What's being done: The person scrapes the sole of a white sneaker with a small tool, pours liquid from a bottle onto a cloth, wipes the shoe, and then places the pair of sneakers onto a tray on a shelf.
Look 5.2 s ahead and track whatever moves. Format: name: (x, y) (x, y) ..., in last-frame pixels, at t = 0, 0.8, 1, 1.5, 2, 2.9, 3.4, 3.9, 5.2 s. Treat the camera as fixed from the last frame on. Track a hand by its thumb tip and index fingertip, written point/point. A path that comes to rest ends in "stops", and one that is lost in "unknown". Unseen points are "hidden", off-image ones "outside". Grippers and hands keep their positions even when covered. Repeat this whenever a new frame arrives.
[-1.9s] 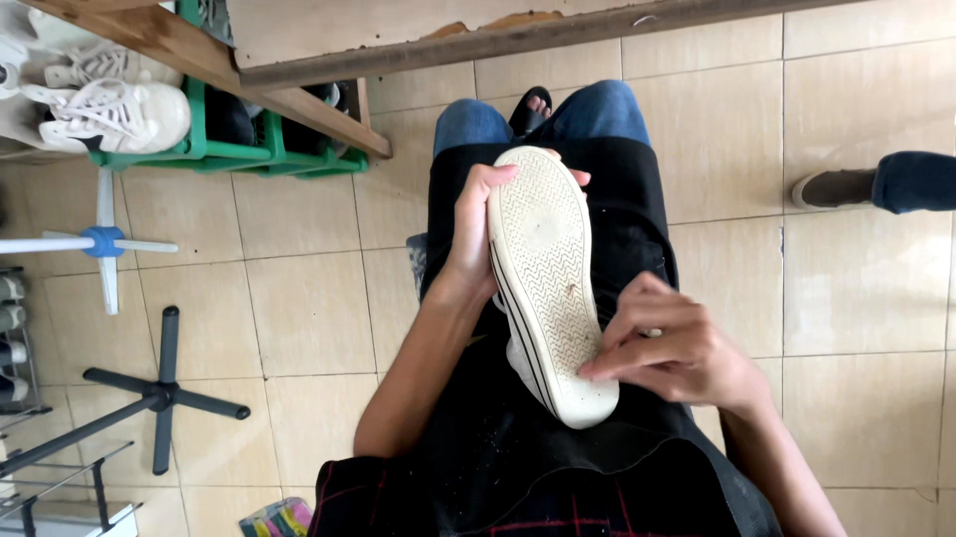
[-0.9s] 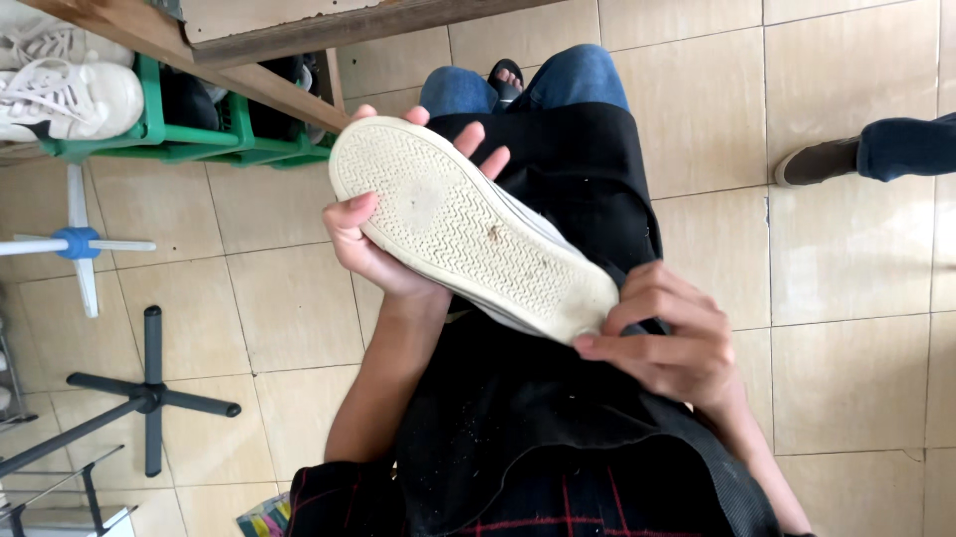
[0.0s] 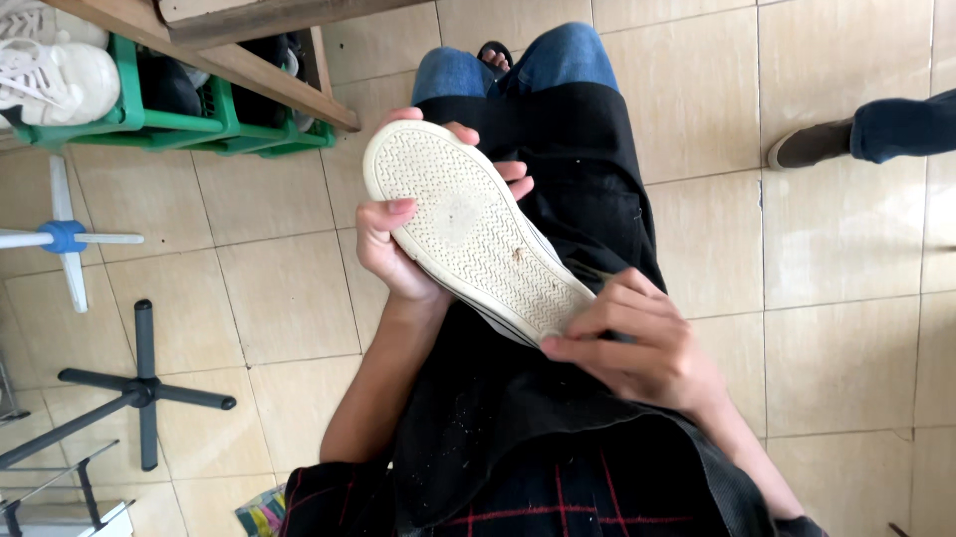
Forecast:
beige high-top canvas sneaker: (478, 236) (486, 253) (484, 257) (477, 245) (486, 250) (464, 201) (467, 184) (458, 129) outside
small white cleaning wad: hidden (576, 249) (567, 216) (583, 191) (608, 151) (584, 126) (569, 111) hidden hidden
left hand: (415, 220)/(423, 138) (432, 244)/(436, 151) (435, 253)/(437, 157) (436, 262)/(439, 133) (438, 298)/(435, 156) (435, 254)/(424, 120) (430, 243)/(431, 119) (362, 230)/(435, 63) outside
right hand: (564, 350)/(559, 350) (576, 275)/(565, 287) (568, 222)/(570, 232) (558, 263)/(575, 256) (609, 168)/(620, 172) (552, 217)/(562, 214) (570, 142)/(581, 129) (590, 113)/(594, 102) outside

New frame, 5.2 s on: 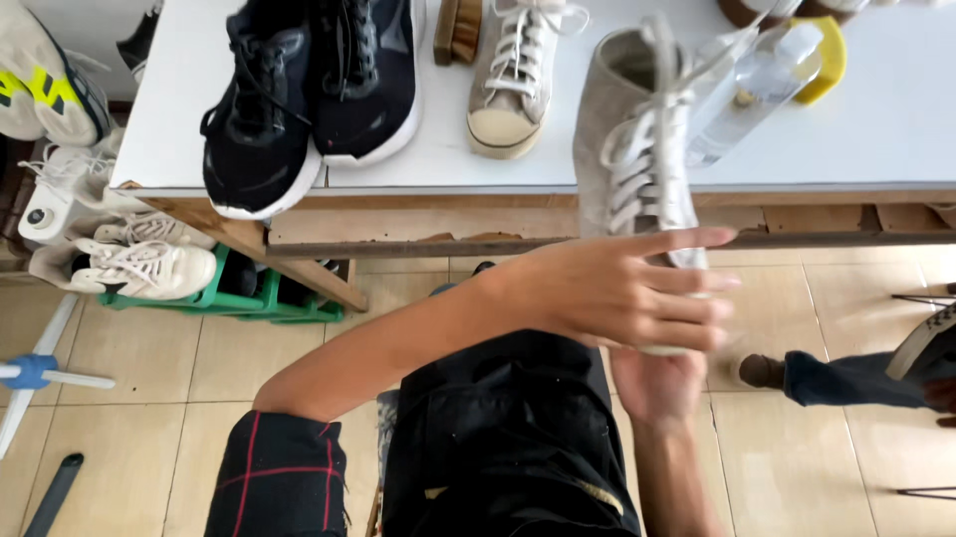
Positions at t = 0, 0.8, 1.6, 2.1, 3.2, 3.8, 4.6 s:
beige high-top canvas sneaker: (639, 172) (600, 143) (601, 140) (598, 141) (595, 128) (591, 136) (623, 145)
small white cleaning wad: hidden (619, 255) (591, 254) (599, 254) (622, 200) (616, 195) (631, 225)
left hand: (684, 325)/(710, 342) (625, 220)/(649, 207) (618, 243)/(646, 201) (620, 225)/(644, 197) (609, 220)/(638, 190) (616, 230)/(634, 200) (611, 202)/(673, 183)
right hand: (684, 319)/(685, 277) (613, 261)/(626, 262) (596, 261)/(590, 268) (599, 253)/(603, 259) (624, 213)/(627, 208) (624, 207)/(623, 198) (630, 231)/(630, 237)

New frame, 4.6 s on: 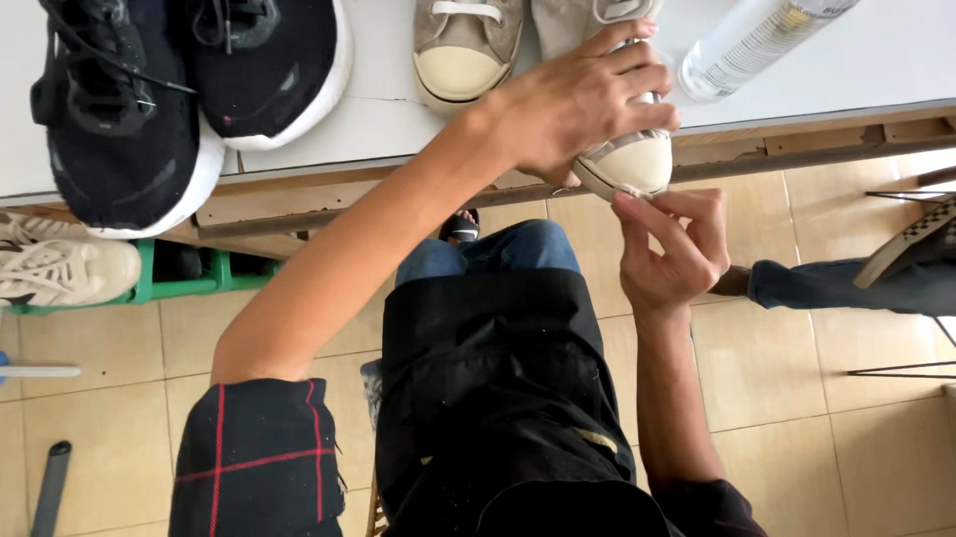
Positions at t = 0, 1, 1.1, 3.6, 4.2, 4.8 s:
beige high-top canvas sneaker: (609, 75) (629, 47) (633, 54) outside stops
beige high-top canvas sneaker: (468, 42) (468, 42) (468, 42) hidden (608, 206) (616, 171)
left hand: (598, 154)/(674, 130) (601, 187)/(732, 113) (576, 188)/(729, 118) unknown
right hand: (626, 200)/(627, 210) (642, 182)/(635, 194) (635, 190)/(632, 202) (651, 59)/(642, 29) (700, 271)/(572, 197) (677, 276)/(588, 250)

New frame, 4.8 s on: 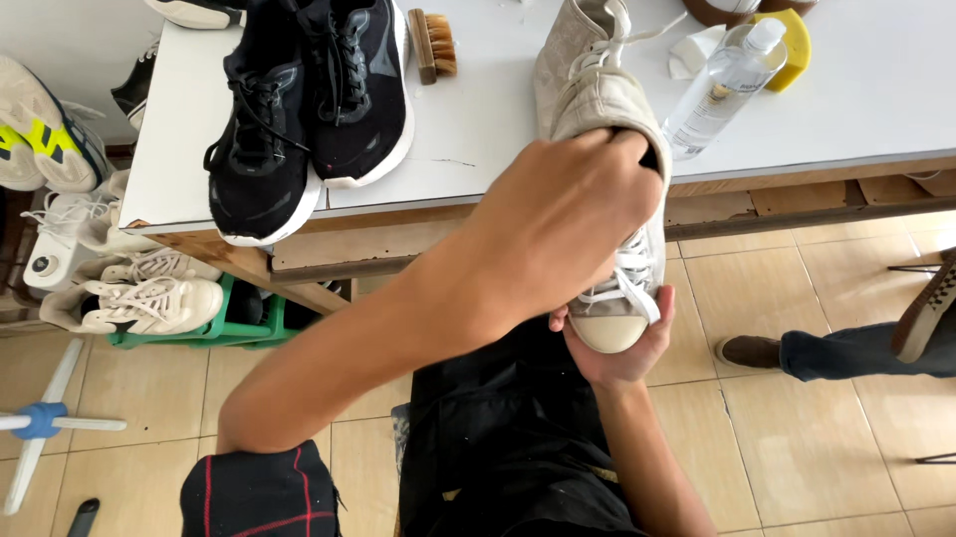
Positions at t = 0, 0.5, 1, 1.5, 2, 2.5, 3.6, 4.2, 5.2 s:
beige high-top canvas sneaker: (575, 67) (575, 67) (575, 67) (577, 161) (582, 138) outside outside outside outside
beige high-top canvas sneaker: (615, 216) (610, 232) (706, 282) (656, 223) (671, 176) (680, 53) outside outside outside
left hand: (598, 210)/(619, 211) (643, 283)/(616, 251) (798, 246)/(759, 226) (603, 78)/(599, 88) (589, 65)/(600, 70) outside outside outside outside
right hand: (670, 292)/(596, 273) (678, 304)/(616, 270) (752, 309)/(678, 269) (734, 210)/(631, 210) (782, 160)/(664, 156) outside/(659, 19) outside outside outside

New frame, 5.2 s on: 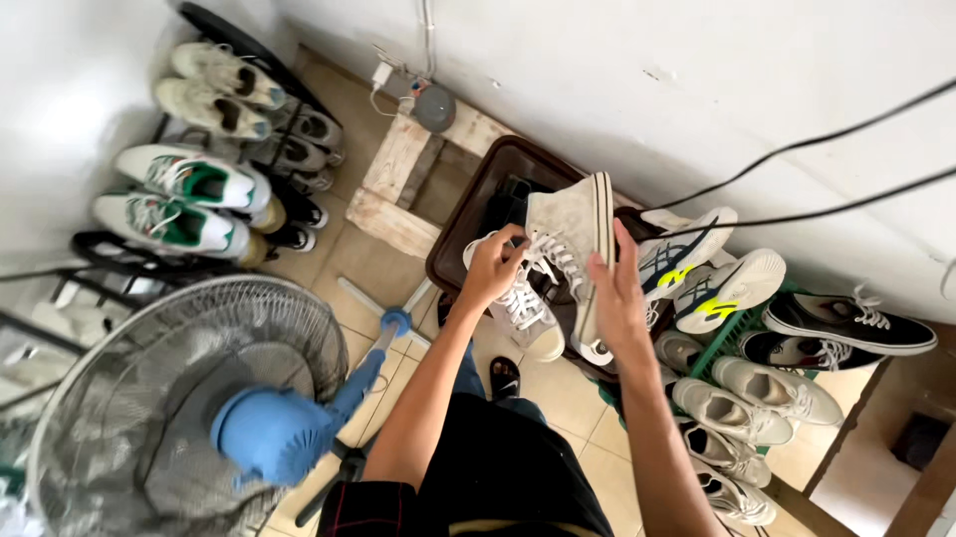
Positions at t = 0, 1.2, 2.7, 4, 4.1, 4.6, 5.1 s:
beige high-top canvas sneaker: (517, 301) (507, 282) (465, 242) (419, 245) (415, 247) (406, 239) (402, 237)
beige high-top canvas sneaker: (580, 254) (536, 196) (556, 269) (562, 255) (556, 248) (540, 218) (549, 217)
left hand: (535, 252)/(539, 248) (516, 234)/(520, 223) (537, 248)/(523, 269) (423, 246)/(421, 233) (417, 248)/(419, 237) (409, 236)/(404, 206) (504, 203)/(515, 198)
right hand: (601, 261)/(619, 229) (530, 220)/(562, 196) (551, 318)/(587, 272) (525, 304)/(575, 273) (523, 297)/(573, 266) (506, 257)/(561, 231) (515, 243)/(572, 220)

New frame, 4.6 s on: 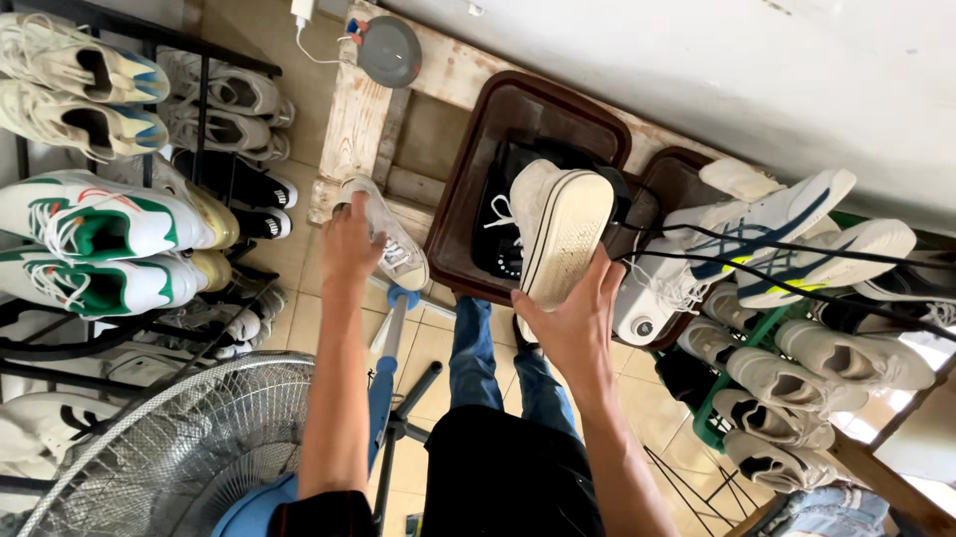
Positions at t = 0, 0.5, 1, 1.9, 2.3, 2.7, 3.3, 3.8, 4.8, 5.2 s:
beige high-top canvas sneaker: (562, 239) (575, 235) (612, 273) (534, 194) (535, 185) (537, 199) (532, 196) (530, 192) stops
left hand: (386, 243)/(370, 204) (504, 204)/(521, 196) (547, 270)/(558, 260) (505, 194)/(515, 178) (517, 193)/(533, 179) (501, 199)/(508, 183) (531, 273)/(522, 253) (525, 268)/(524, 264) (530, 263)/(533, 254) (409, 252)/(377, 223)
right hand: (519, 306)/(594, 251) (531, 300)/(612, 243) (618, 319)/(645, 273) (496, 224)/(548, 149) (495, 203)/(549, 137) (538, 217)/(572, 171) (592, 283)/(579, 279) (583, 304)/(570, 301) (556, 304)/(543, 302) (559, 308)/(545, 306)

